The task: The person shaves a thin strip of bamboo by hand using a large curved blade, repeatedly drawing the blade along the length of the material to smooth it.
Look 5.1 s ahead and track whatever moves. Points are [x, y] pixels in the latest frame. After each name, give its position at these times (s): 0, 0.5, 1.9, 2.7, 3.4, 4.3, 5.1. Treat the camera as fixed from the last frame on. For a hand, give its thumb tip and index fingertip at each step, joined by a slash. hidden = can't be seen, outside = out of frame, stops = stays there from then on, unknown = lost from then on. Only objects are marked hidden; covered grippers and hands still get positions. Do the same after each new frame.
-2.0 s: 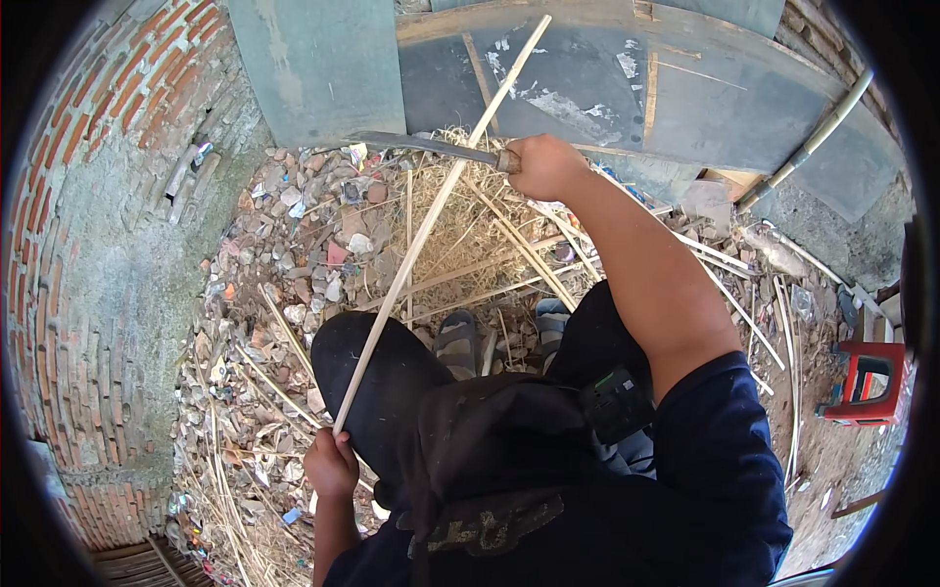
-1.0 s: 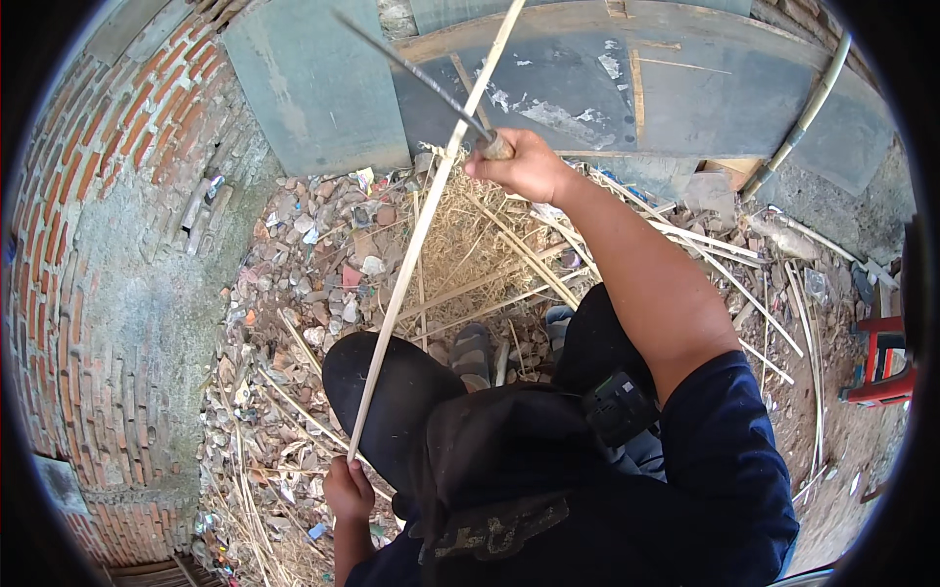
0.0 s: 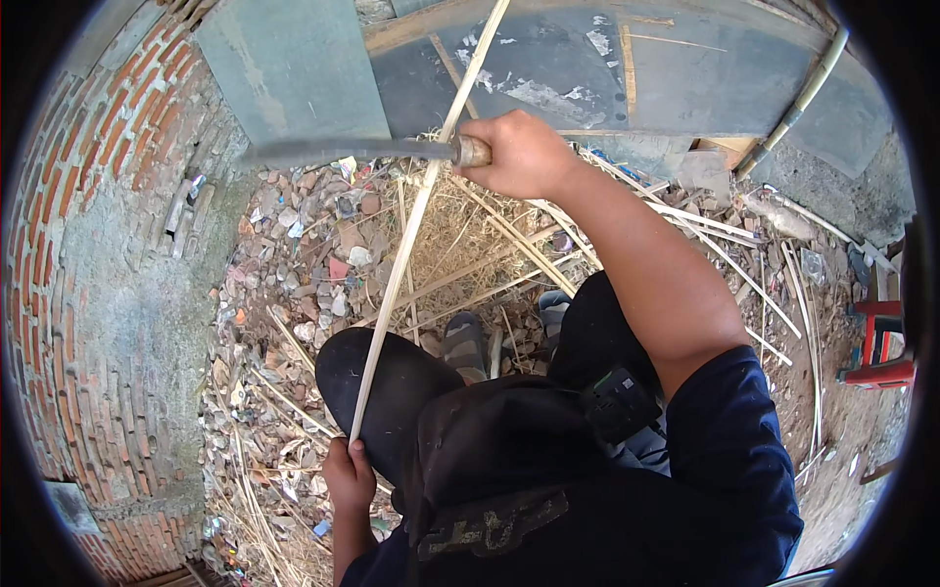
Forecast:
long thin bamboo strip: [414, 220] [421, 221] [426, 219] [426, 224] [422, 221] [414, 220] [387, 224]
large curved knife with wooden handle: [379, 148] [395, 190] [412, 166] [398, 195] [391, 200] [380, 248] [373, 249]
right hand: [463, 171]/[464, 157] [480, 194]/[482, 190] [501, 178]/[497, 170] [484, 199]/[484, 194] [481, 208]/[482, 200] [471, 222]/[467, 218] [461, 235]/[452, 229]

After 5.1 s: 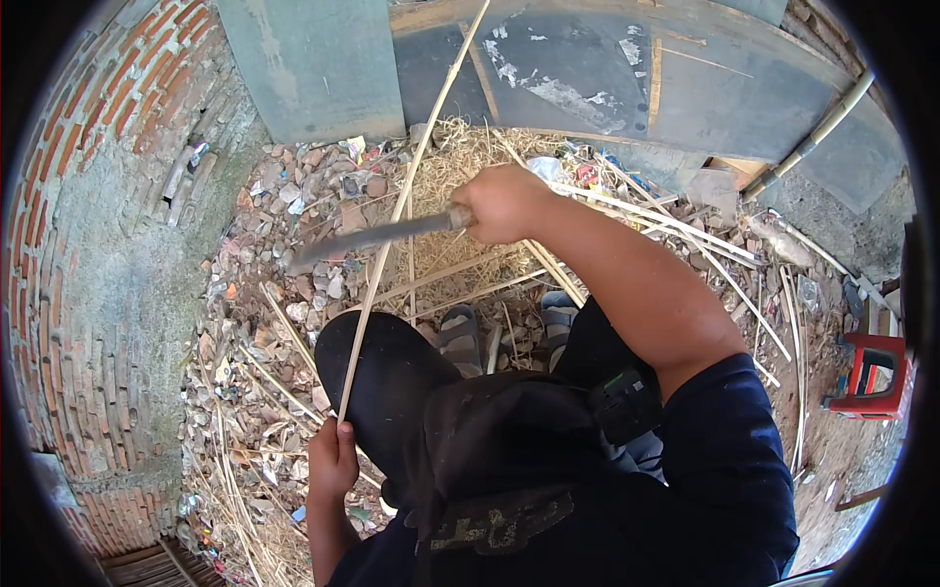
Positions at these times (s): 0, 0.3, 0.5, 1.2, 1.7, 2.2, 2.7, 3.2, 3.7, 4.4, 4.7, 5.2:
long thin bamboo strip: [399, 207] [403, 216] [427, 221] [430, 224] [435, 216] [422, 209] [417, 216] [420, 212] [420, 206] [410, 202] [410, 199] [425, 203]
large curved knife with wooden handle: [385, 232] [403, 190] [386, 256] [403, 205] [385, 244] [380, 223] [374, 251] [377, 240] [384, 265] [386, 255] [423, 134] [435, 151]
right hand: [478, 225]/[468, 219] [488, 209]/[486, 207] [473, 231]/[474, 228] [494, 222]/[491, 214] [483, 237]/[477, 227] [475, 228]/[473, 219] [463, 233]/[461, 232] [471, 215]/[472, 210] [479, 226]/[475, 220] [485, 223]/[478, 218] [497, 169]/[503, 167] [522, 170]/[524, 164]

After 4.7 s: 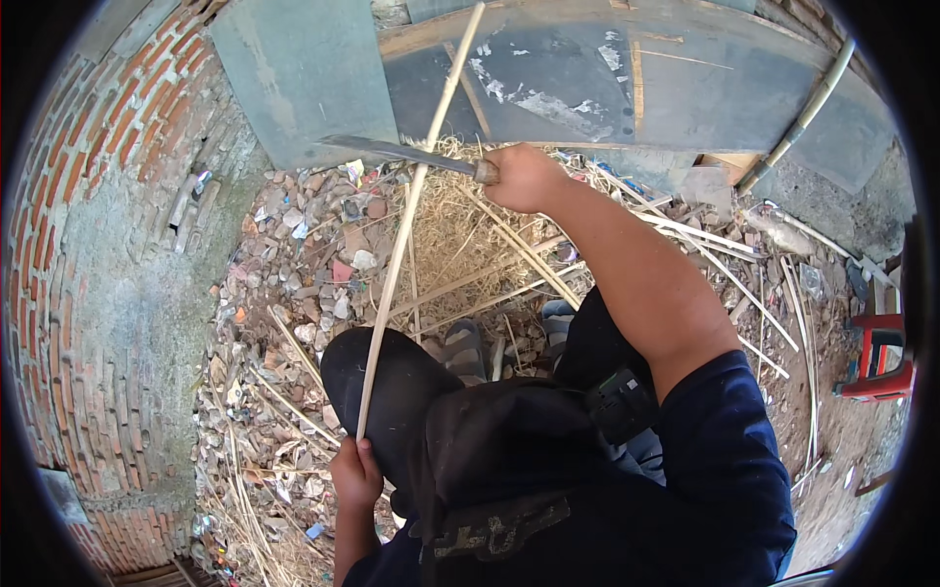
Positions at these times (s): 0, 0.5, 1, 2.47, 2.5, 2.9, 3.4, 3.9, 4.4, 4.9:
long thin bamboo strip: [408, 217] [423, 221] [423, 236] [419, 215] [420, 218] [418, 210] [424, 216] [435, 225] [427, 241] [431, 232]
large curved knife with wooden handle: [416, 154] [428, 169] [434, 179] [401, 252] [397, 231] [416, 152] [447, 117] [479, 107] [452, 141] [499, 68]
left hand: [363, 437]/[362, 455] [358, 440]/[358, 455] [357, 454]/[357, 469] [355, 445]/[353, 452] [354, 445]/[352, 451] [357, 441]/[354, 446] [354, 441]/[350, 449] [348, 440]/[344, 450] [339, 465]/[336, 475] [338, 460]/[333, 470]
right hand: [488, 183]/[494, 181] [512, 182]/[514, 177] [521, 183]/[513, 178] [488, 211]/[487, 206] [490, 209]/[489, 204] [512, 178]/[505, 170] [527, 165]/[523, 154] [548, 155]/[543, 144] [535, 166]/[531, 154] [522, 145]/[530, 143]

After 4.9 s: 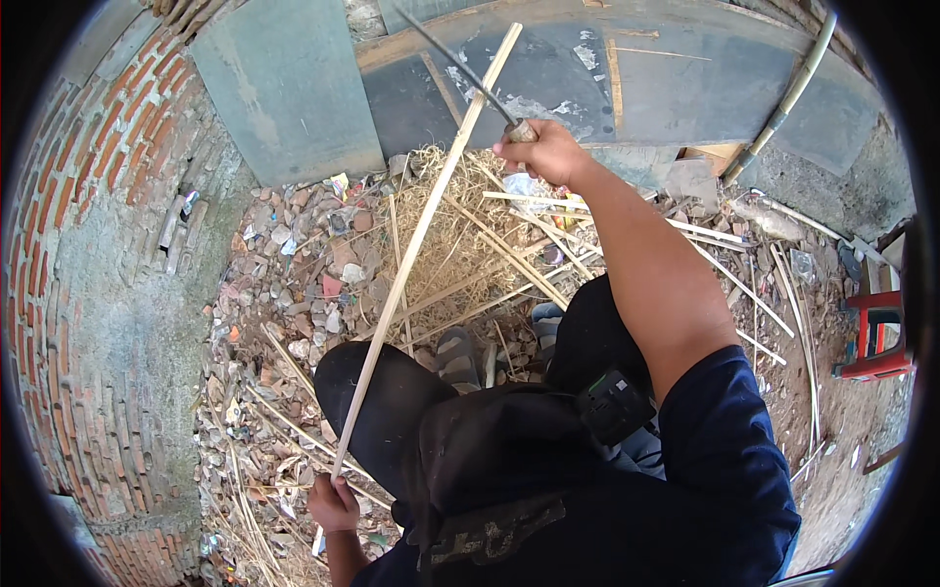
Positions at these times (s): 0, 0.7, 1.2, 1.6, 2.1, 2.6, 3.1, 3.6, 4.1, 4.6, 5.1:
long thin bamboo strip: [414, 244] [417, 229] [412, 228] [413, 255] [412, 266] [405, 264] [400, 265] [417, 267] [406, 269] [411, 259] [395, 247]
large curved knife with wooden handle: [470, 76] [441, 80] [417, 155] [377, 253] [379, 233] [383, 252] [377, 253] [424, 168] [388, 224] [425, 162] [381, 199]
left hand: [337, 475]/[333, 485] [347, 448]/[341, 458] [344, 445]/[345, 465] [334, 434]/[340, 453] [335, 427]/[340, 448] stops
right hand: [496, 152]/[505, 149] [483, 160]/[488, 156] [484, 201]/[499, 183] [473, 237]/[469, 219] [476, 215]/[481, 209] [476, 226]/[474, 221] [472, 229]/[468, 224] [498, 192]/[502, 183] [475, 223]/[477, 217] [496, 191]/[498, 184] [467, 214]/[468, 211]

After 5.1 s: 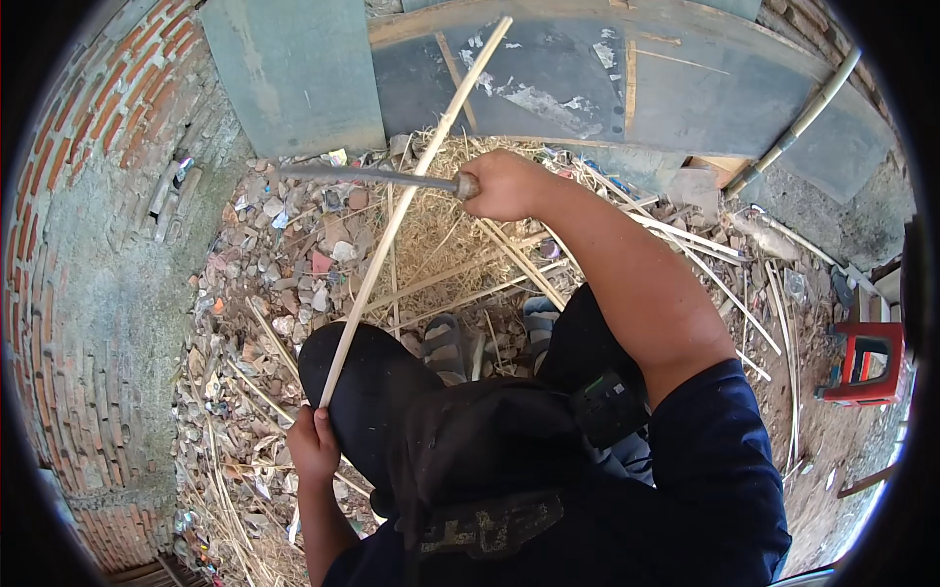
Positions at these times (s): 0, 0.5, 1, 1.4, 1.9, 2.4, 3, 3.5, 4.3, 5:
large curved knife with wooden handle: [385, 176] [393, 161] [412, 145] [419, 144] [382, 232] [388, 185] [385, 180] [419, 132] [388, 213] [384, 202]
left hand: [321, 405]/[318, 427] [319, 405]/[317, 425] [319, 403]/[317, 424] [317, 403]/[318, 421] [320, 402]/[318, 423] [316, 401]/[318, 420] [316, 402]/[318, 421] [315, 403]/[315, 425] [324, 425]/[327, 448] [325, 420]/[323, 438]
right hand: [473, 200]/[473, 197] [484, 186]/[486, 184] [495, 169]/[494, 167] [494, 176]/[494, 173] [477, 207]/[471, 200] [488, 191]/[486, 183] [489, 192]/[481, 185] [500, 173]/[492, 164] [486, 206]/[480, 200] [477, 216]/[473, 210]

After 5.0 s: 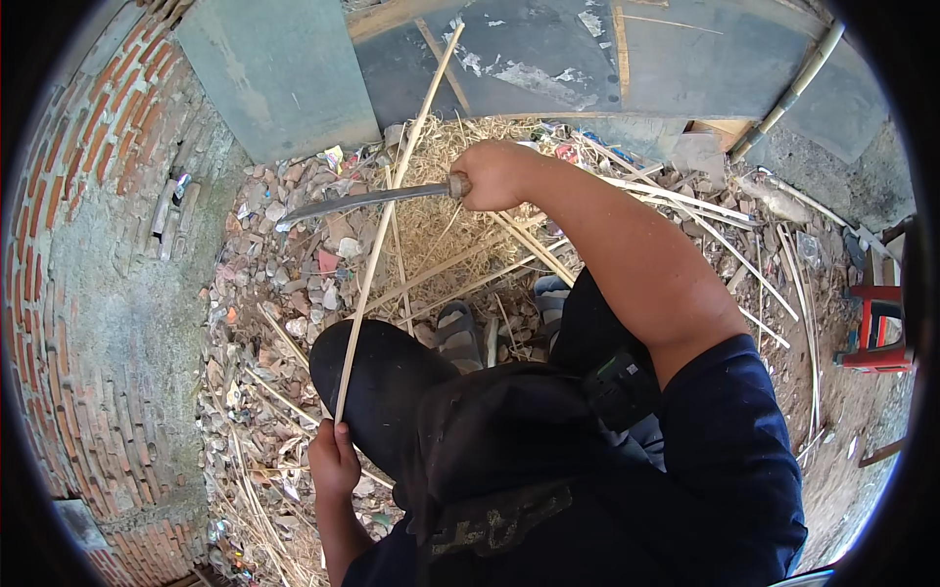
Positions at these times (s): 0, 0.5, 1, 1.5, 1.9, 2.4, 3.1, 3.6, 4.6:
long thin bamboo strip: [382, 232] [386, 237] [377, 228] [379, 214] [368, 209] [376, 222] [391, 228] [386, 233] [377, 230]
large curved knife with wooden handle: [376, 197] [384, 181] [378, 172] [384, 172] [371, 212] [374, 167] [374, 227] [398, 161] [375, 244]
right hand: [473, 200]/[468, 194] [479, 186]/[478, 184] [479, 181]/[474, 172] [487, 169]/[488, 138] [472, 191]/[472, 171] [474, 169]/[475, 164] [466, 209]/[467, 200] [474, 175]/[477, 174] [469, 203]/[468, 201]

